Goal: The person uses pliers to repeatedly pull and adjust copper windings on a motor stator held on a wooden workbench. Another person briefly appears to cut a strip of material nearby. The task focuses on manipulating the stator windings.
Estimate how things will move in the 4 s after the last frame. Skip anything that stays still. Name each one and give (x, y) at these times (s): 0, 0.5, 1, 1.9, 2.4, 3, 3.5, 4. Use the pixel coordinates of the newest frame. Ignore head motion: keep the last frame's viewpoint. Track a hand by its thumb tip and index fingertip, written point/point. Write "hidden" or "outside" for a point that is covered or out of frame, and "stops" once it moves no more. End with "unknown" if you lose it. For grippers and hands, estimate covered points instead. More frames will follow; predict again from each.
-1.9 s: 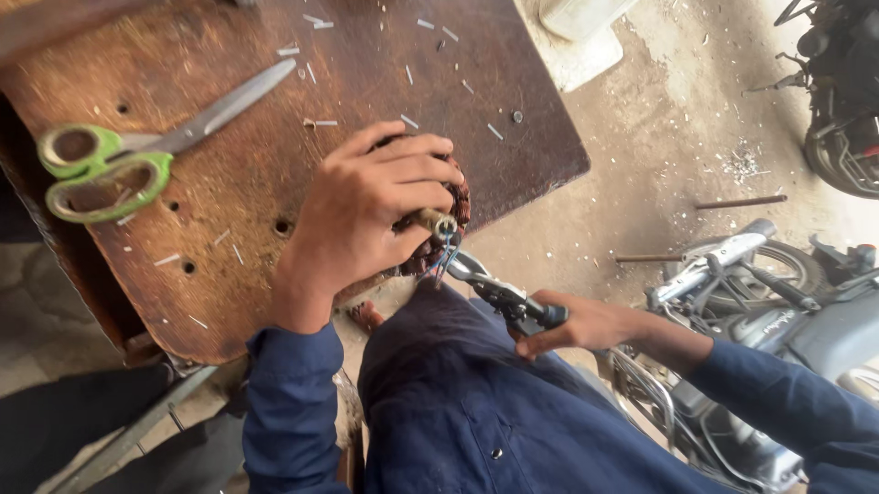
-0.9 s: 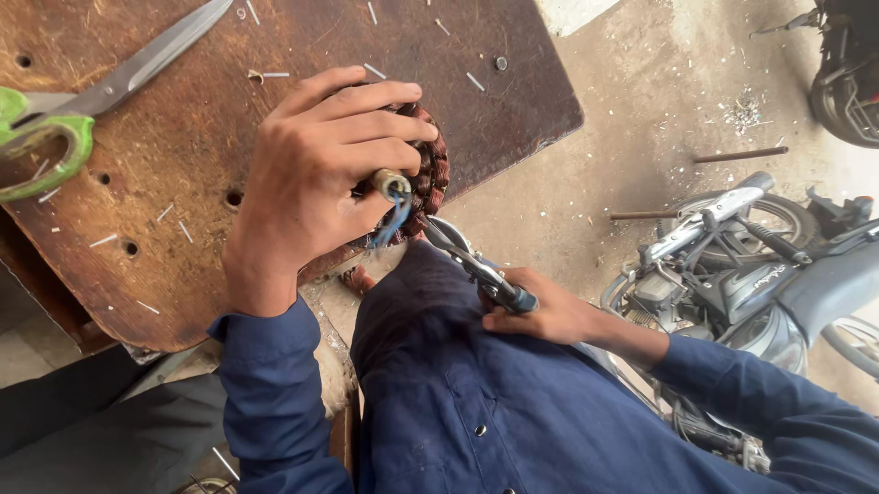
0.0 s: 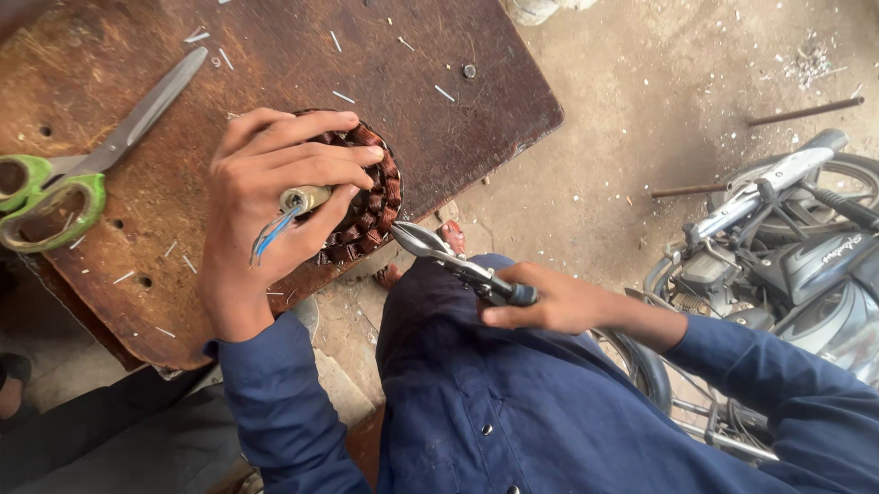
motor stator with dark copper windings and shaft: (324, 188) (320, 195) (332, 190) (333, 194) (337, 192) (341, 206) (346, 202) (355, 203)
metal cutting pliers with dark handles: (467, 268) (464, 263) (472, 268) (477, 268) (486, 265) (486, 260) (483, 247) (502, 269)
left hand: (355, 175)/(361, 184) (350, 189)/(365, 199) (388, 199)/(347, 114) (350, 181)/(350, 131) (359, 173)/(360, 119) (369, 198)/(378, 148) (395, 202)/(381, 108) (383, 197)/(371, 112)
right hand: (486, 320)/(495, 316) (486, 323)/(484, 305) (488, 333)/(490, 326) (487, 313)/(506, 302) (502, 321)/(506, 313) (503, 323)/(496, 298) (491, 287)/(512, 281) (491, 306)/(501, 283)

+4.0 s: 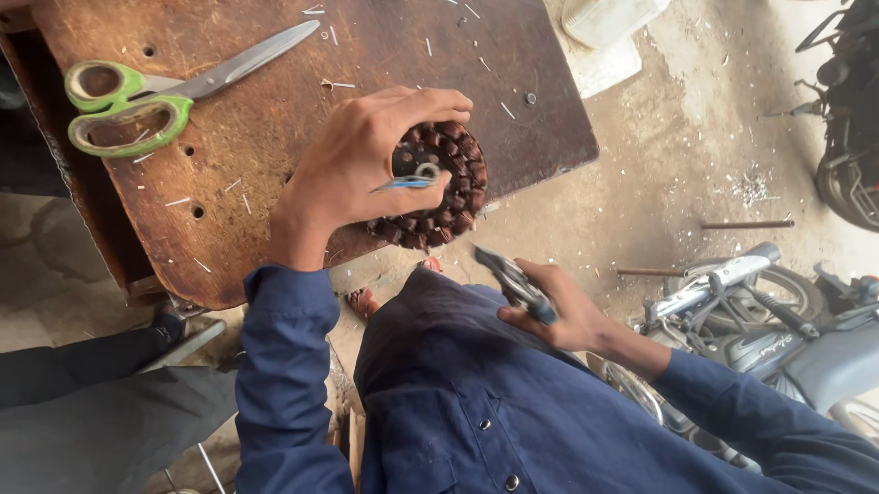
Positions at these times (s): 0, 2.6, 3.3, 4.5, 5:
motor stator with dark copper windings and shaft: (423, 181) hidden (430, 125) (422, 204) (413, 209)
metal cutting pliers with dark handles: (515, 285) hidden hidden (473, 290) (475, 301)
left hand: (445, 184)/(466, 103) (448, 84)/(446, 10) (478, 144)/(474, 61) (453, 222)/(453, 170) (452, 234)/(452, 178)

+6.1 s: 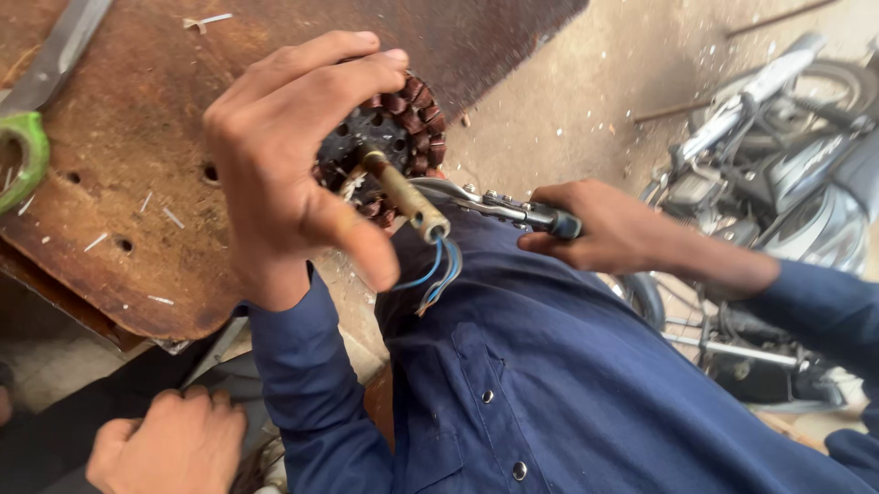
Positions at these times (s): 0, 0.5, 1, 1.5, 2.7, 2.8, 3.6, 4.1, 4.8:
motor stator with dark copper windings and shaft: (368, 151) (360, 148) (337, 82) outside outside outside outside outside outside
metal cutting pliers with dark handles: (501, 209) (489, 202) (490, 188) outside (475, 43) (483, 43) (487, 37) (506, 62) (518, 96)
left hand: (392, 285)/(385, 74) (447, 231)/(390, 62) (309, 6)/(326, 17) outside outside outside outside outside outside
right hand: (517, 248)/(544, 236) (494, 235)/(508, 225) (497, 263)/(509, 255) (524, 54)/(508, 48) (561, 64)/(536, 60) (565, 63)/(549, 62) (549, 55)/(570, 75) (556, 95)/(553, 78) (566, 122)/(556, 104)

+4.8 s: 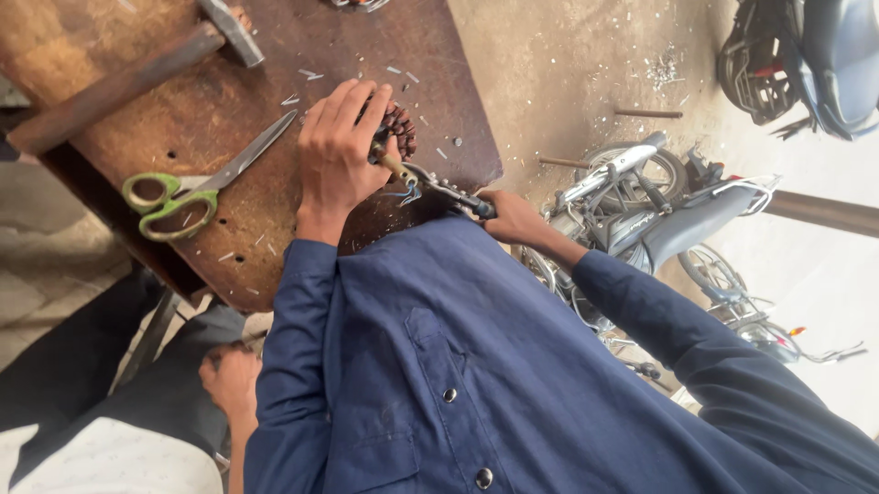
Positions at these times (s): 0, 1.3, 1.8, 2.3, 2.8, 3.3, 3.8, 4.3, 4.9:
motor stator with dark copper windings and shaft: (375, 141) (361, 137) (358, 140) (355, 139) (366, 139) stops
metal cutting pliers with dark handles: (453, 195) (439, 188) (436, 179) (465, 178) (456, 174) (460, 173) (456, 180) stops
left hand: (390, 137)/(384, 88) (382, 121)/(364, 76) (421, 142)/(374, 70) (384, 117)/(367, 71) (401, 125)/(393, 82) (403, 123)/(403, 88) (403, 124)/(407, 90) (406, 111)/(407, 79) (404, 124)/(407, 92)
right hand: (476, 221)/(474, 204) (482, 232)/(478, 210) (470, 216)/(482, 211) (477, 213)/(494, 207) (498, 223)/(495, 206) (500, 213)/(497, 204) (476, 216)/(488, 213) stops

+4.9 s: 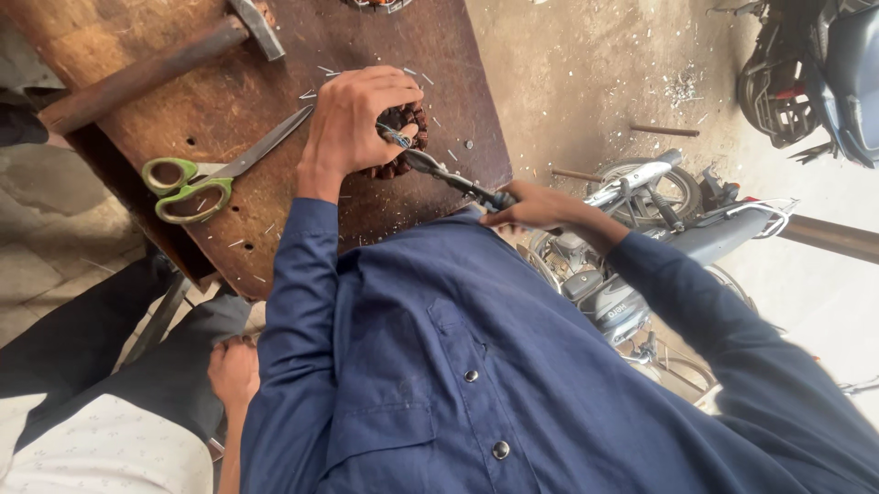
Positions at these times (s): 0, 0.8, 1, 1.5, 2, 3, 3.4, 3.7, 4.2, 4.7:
motor stator with dark copper windings and shaft: (382, 133) (369, 129) (366, 126) (366, 124) (371, 124) (377, 124) (374, 121) (374, 120) (375, 119) (366, 121)
left hand: (415, 125)/(420, 95) (395, 113)/(411, 97) (391, 110)/(394, 77) (396, 99)/(401, 76) (403, 102)/(408, 74) (403, 103)/(413, 78) (394, 105)/(409, 76) (403, 110)/(415, 65) (399, 108)/(413, 80) (390, 104)/(410, 83)
right hand: (485, 223)/(497, 223) (481, 219)/(492, 208) (477, 225)/(484, 213) (476, 223)/(485, 221) (468, 225)/(484, 214) (477, 222)/(501, 222) (477, 225)/(499, 225) (465, 229)/(484, 229) (465, 225)/(487, 230) (462, 216)/(474, 218)

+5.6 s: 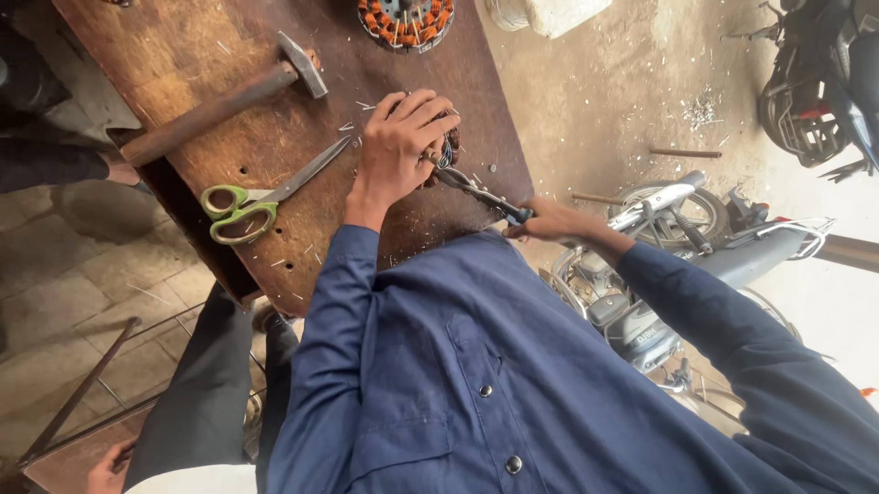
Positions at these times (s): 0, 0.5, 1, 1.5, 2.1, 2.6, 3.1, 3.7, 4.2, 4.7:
motor stator with dark copper windings and shaft: (418, 147) (434, 158) (436, 158) (429, 159) (429, 160) (435, 160) (429, 161) stops
metal cutting pliers with dark handles: (486, 198) (484, 215) (483, 220) (485, 225) (482, 217) (480, 217) (470, 221) (484, 222) (482, 213) (478, 216)
left hand: (437, 135)/(456, 116) (449, 143)/(471, 129) (457, 149)/(470, 135) (446, 147)/(460, 129) (441, 150)/(460, 137) (442, 151)/(461, 141) (431, 148)/(451, 134) stops
right hand: (497, 236)/(508, 235) (494, 252)/(504, 249) (489, 254)/(497, 251) (492, 258)/(502, 257) (499, 260)/(517, 263) (499, 252)/(509, 236) (495, 254)/(501, 239) (508, 268)/(519, 251) (504, 255)/(517, 235) (489, 255)/(497, 236)

